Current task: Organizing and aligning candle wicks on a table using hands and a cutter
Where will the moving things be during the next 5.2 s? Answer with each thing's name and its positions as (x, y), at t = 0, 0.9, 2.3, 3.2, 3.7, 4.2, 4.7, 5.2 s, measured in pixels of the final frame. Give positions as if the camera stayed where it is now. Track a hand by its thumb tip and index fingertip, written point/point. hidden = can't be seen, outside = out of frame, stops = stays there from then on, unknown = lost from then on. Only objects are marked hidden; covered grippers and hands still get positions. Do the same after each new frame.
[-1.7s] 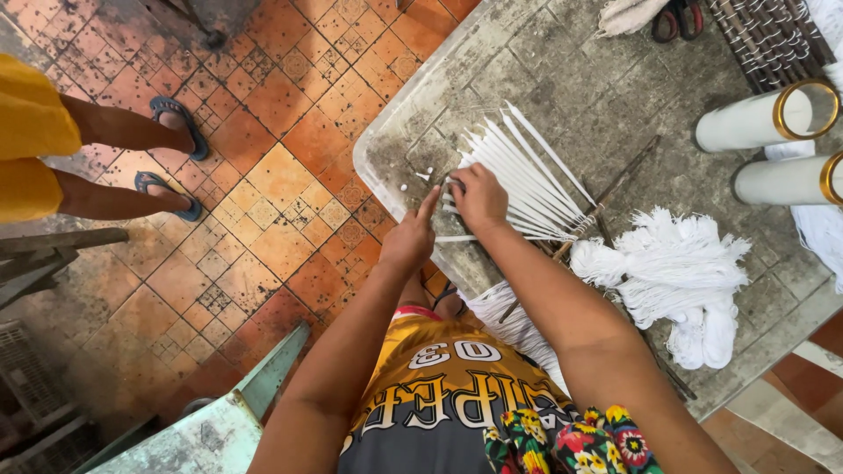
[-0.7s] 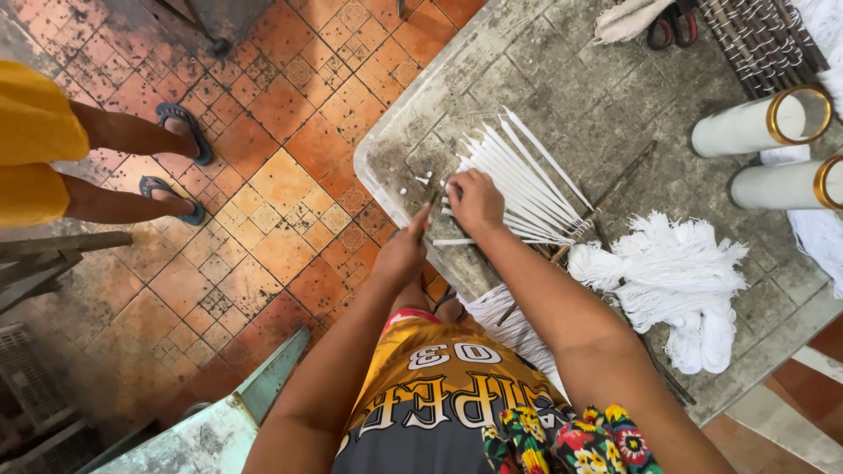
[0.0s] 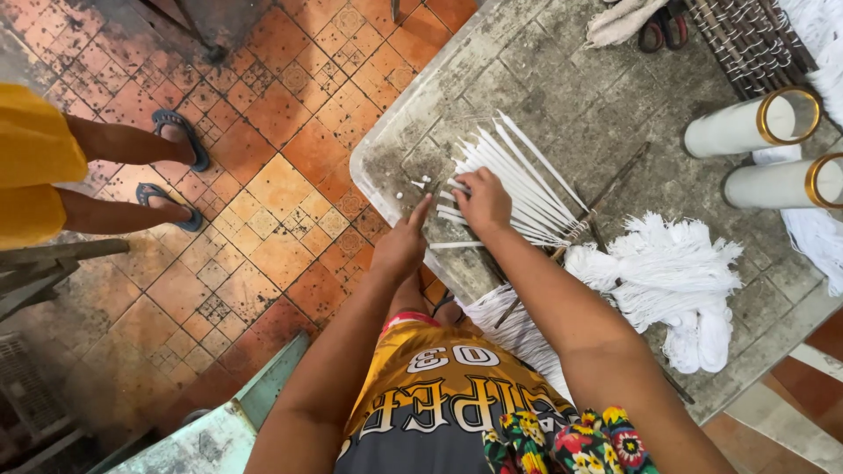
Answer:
orange and black cutter: (429, 201) (435, 202) (426, 200) (410, 205) (402, 207) (363, 186) (406, 162) (402, 166)
left hand: (419, 234)/(432, 195) (428, 229)/(439, 189) (417, 231)/(428, 192) (410, 231)/(414, 191) (408, 231)/(405, 188) (375, 204)/(361, 187) (409, 190)/(399, 173) (410, 183)/(400, 167)
right hand: (453, 194)/(458, 182) (451, 188)/(452, 180) (444, 198)/(448, 188) (446, 202)/(446, 192) (426, 186)/(420, 175) (451, 178)/(449, 170) (472, 189)/(472, 179) (461, 189)/(463, 178)

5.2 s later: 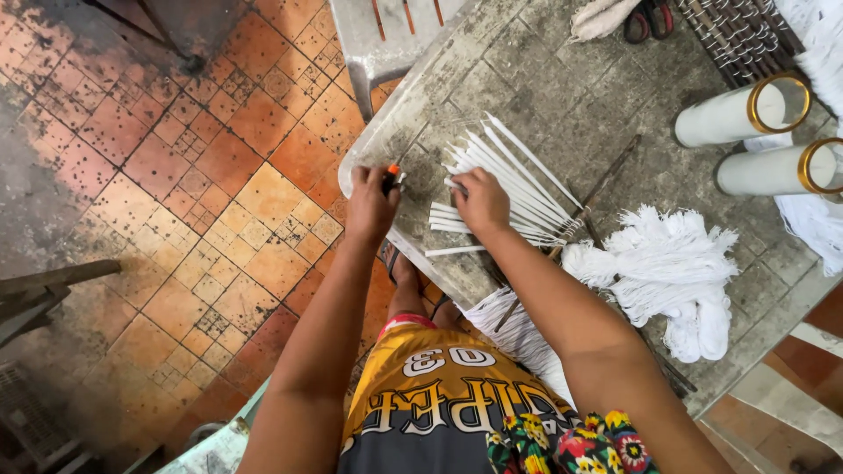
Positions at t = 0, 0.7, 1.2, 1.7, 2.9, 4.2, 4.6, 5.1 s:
orange and black cutter: (391, 175) (432, 199) (435, 201) (417, 207) (434, 193) (416, 191) (421, 200) (424, 207)
left hand: (400, 192)/(389, 176) (424, 228)/(432, 188) (424, 229)/(435, 189) (414, 240)/(418, 197) (429, 220)/(438, 180) (415, 214)/(419, 173) (414, 229)/(421, 192) (421, 233)/(432, 196)
right hand: (452, 193)/(453, 183) (447, 188)/(445, 179) (447, 188)/(446, 179) (443, 191)/(445, 180) (450, 179)/(451, 171) (442, 187)/(435, 179) (474, 181)/(474, 174) (457, 182)/(457, 171)

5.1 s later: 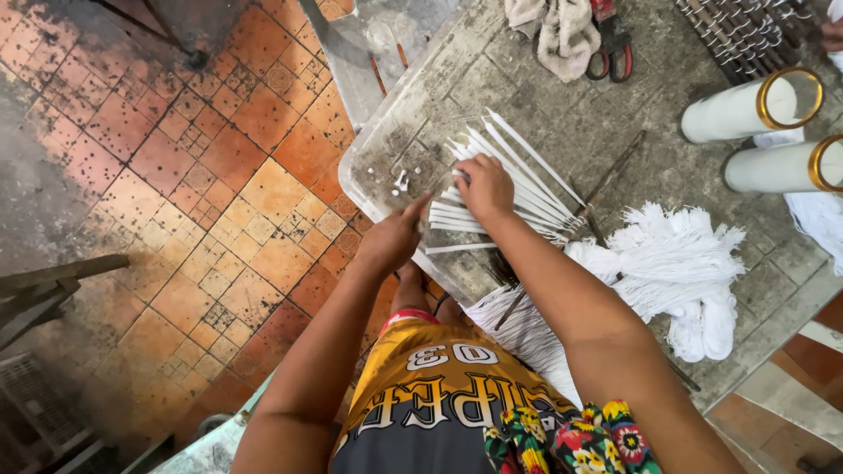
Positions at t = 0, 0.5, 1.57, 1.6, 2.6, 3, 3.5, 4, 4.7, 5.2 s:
orange and black cutter: (423, 207) (438, 189) (415, 194) (415, 194) (396, 207) (422, 193) (441, 183) (443, 183) (428, 195) (412, 191)
left hand: (420, 233)/(431, 196) (430, 219)/(442, 181) (413, 227)/(417, 184) (412, 226)/(416, 183) (397, 225)/(401, 194) (421, 218)/(429, 180) (433, 211)/(445, 175) (433, 209)/(447, 173) (423, 221)/(430, 186) (409, 216)/(415, 178)
right hand: (457, 180)/(457, 169) (455, 178)/(456, 169) (451, 187)/(453, 179) (450, 188)/(452, 181) (468, 170)/(467, 163) (460, 175)/(463, 164) (461, 170)/(462, 164) (460, 169)/(461, 163) (457, 175)/(458, 166) (445, 169)/(443, 158)

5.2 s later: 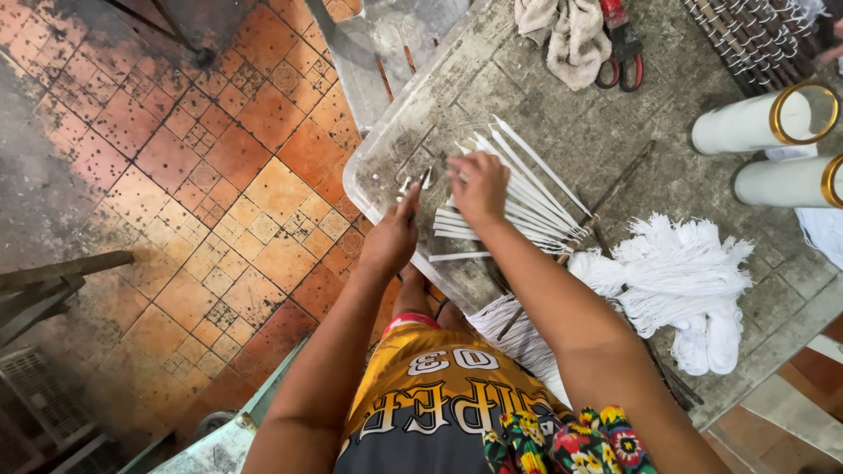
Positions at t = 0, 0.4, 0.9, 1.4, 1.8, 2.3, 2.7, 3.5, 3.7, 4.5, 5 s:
orange and black cutter: (416, 198) (426, 198) (435, 190) (449, 182) (451, 183) (451, 183) (434, 189) (444, 184) (445, 184) (451, 178) (452, 178)
left hand: (413, 222)/(419, 184) (423, 227)/(431, 188) (432, 213)/(440, 175) (439, 211)/(451, 172) (440, 212)/(454, 174) (440, 215)/(457, 174) (430, 219)/(436, 182) (435, 212)/(448, 174) (435, 212)/(450, 178) (444, 207)/(457, 171) (445, 207)/(457, 169)
right hand: (450, 174)/(448, 164) (471, 192)/(476, 183) (470, 171)/(472, 160) (465, 173)/(468, 164) (465, 172)/(466, 165) (464, 171)/(467, 165) (462, 181)/(461, 170) (479, 176)/(479, 173) (481, 175)/(478, 170) (469, 168)/(470, 159) (469, 166)/(470, 159)

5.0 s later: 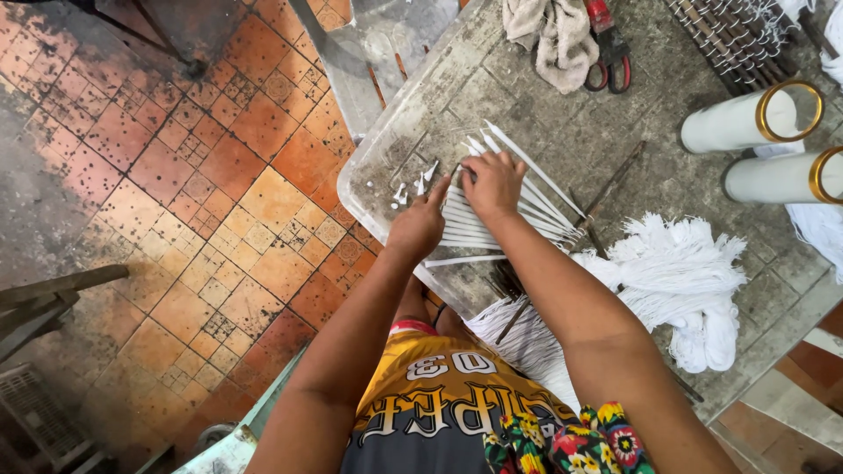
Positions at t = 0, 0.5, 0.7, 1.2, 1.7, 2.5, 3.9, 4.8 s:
orange and black cutter: (445, 186) (448, 184) (444, 190) (408, 199) (428, 190) (410, 198) (454, 176) (451, 181)
left hand: (439, 215)/(450, 177) (439, 213)/(451, 176) (435, 222)/(445, 184) (411, 227)/(412, 188) (429, 220)/(434, 180) (413, 223)/(412, 181) (444, 209)/(459, 168) (443, 211)/(456, 176)
right hand: (461, 172)/(462, 165) (460, 172)/(462, 166) (461, 173)/(463, 165) (443, 179)/(445, 172) (464, 175)/(463, 170) (467, 189)/(462, 181) (468, 170)/(470, 160) (464, 172)/(470, 164)

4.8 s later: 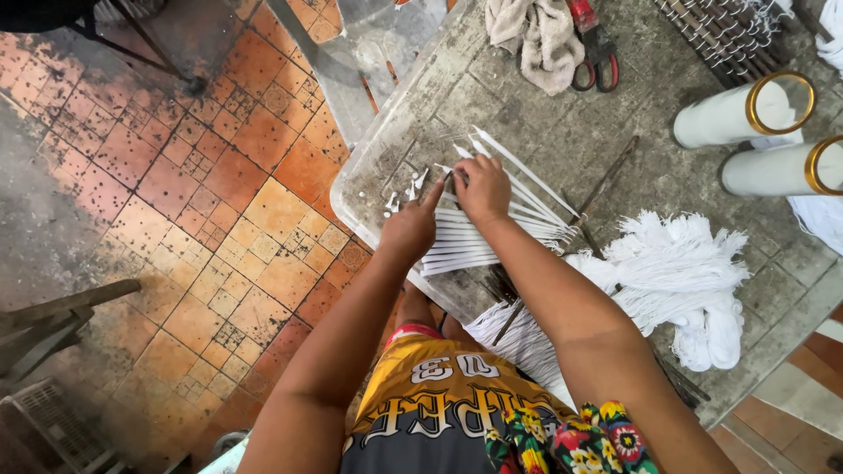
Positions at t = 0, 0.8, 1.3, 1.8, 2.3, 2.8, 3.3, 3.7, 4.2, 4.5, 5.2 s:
orange and black cutter: (439, 188) (393, 205) (407, 202) (428, 183) (442, 173) (440, 178) (400, 199) (415, 194) (428, 180) (439, 175) (447, 175)
left hand: (431, 218)/(443, 184) (397, 232)/(393, 190) (406, 230)/(409, 187) (424, 213)/(434, 174) (432, 204)/(443, 166) (429, 212)/(443, 170) (402, 229)/(401, 186) (419, 217)/(423, 175) (426, 210)/(436, 169) (432, 208)/(444, 167) (435, 204)/(449, 166)
right hand: (454, 178)/(459, 170) (426, 189)/(428, 181) (448, 194)/(452, 189) (461, 166)/(462, 154) (457, 165)/(458, 157) (455, 164)/(458, 158) (440, 187)/(431, 181) (453, 185)/(455, 176) (477, 158)/(481, 146) (465, 168)/(466, 157) (463, 166)/(464, 156)

